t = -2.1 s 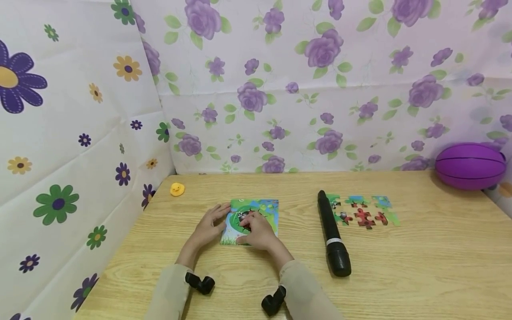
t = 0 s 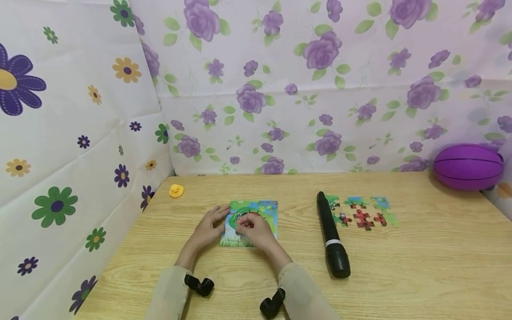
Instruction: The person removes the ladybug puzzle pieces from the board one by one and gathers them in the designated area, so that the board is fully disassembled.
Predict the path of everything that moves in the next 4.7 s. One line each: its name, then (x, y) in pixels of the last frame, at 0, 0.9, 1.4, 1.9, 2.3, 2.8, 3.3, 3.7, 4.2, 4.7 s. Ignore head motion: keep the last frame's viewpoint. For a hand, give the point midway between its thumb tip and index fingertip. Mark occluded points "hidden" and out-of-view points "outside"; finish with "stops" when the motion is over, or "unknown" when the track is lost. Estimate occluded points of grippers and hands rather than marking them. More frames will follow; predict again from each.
white and green corner puzzle piece: (230, 234) (223, 202) (237, 153) (288, 144) (333, 169) (349, 213) (349, 231) (346, 236) stops
right hand: (234, 224) (229, 196) (244, 150) (292, 140) (334, 164) (347, 206) (347, 222) (344, 229) stops

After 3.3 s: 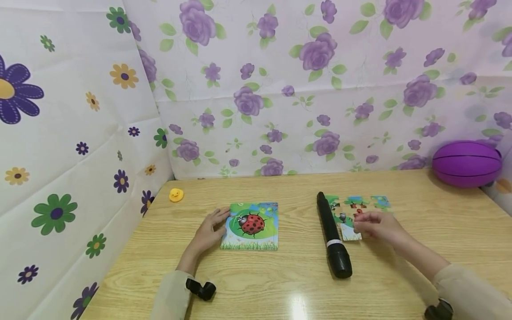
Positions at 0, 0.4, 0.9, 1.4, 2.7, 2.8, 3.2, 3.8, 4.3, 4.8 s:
right hand: (347, 222) (345, 229) (343, 230) (343, 230) (323, 194) (312, 193) (268, 201) (245, 218) (247, 229) (248, 235)

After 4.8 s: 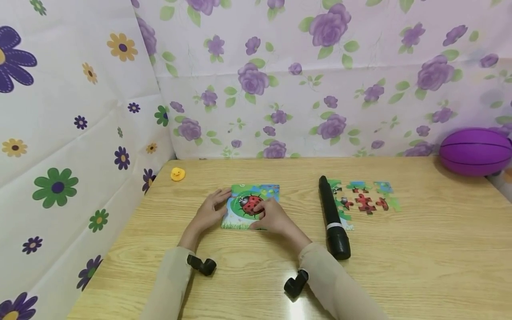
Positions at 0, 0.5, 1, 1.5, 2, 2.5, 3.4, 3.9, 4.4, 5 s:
puzzle edge piece with ladybug legs and grass: (247, 223) (248, 221) (249, 220) (247, 212) (257, 183) (285, 172) (362, 202) (369, 223) stops
right hand: (249, 218) (250, 216) (249, 212) (247, 201) (262, 175) (290, 165) (360, 191) (365, 212) (367, 216) (368, 218)

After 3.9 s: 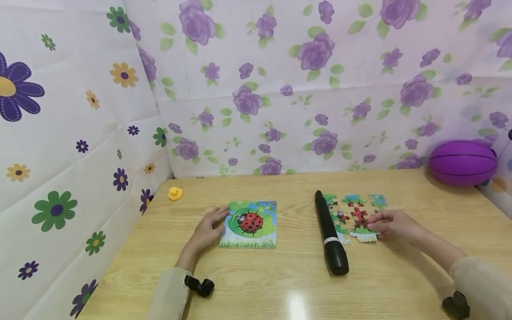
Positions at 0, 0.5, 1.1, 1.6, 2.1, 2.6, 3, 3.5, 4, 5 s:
right hand: (361, 224) (363, 228) (364, 230) (364, 229) (355, 214) (331, 201) (295, 204) (265, 207) (258, 202) (261, 220)

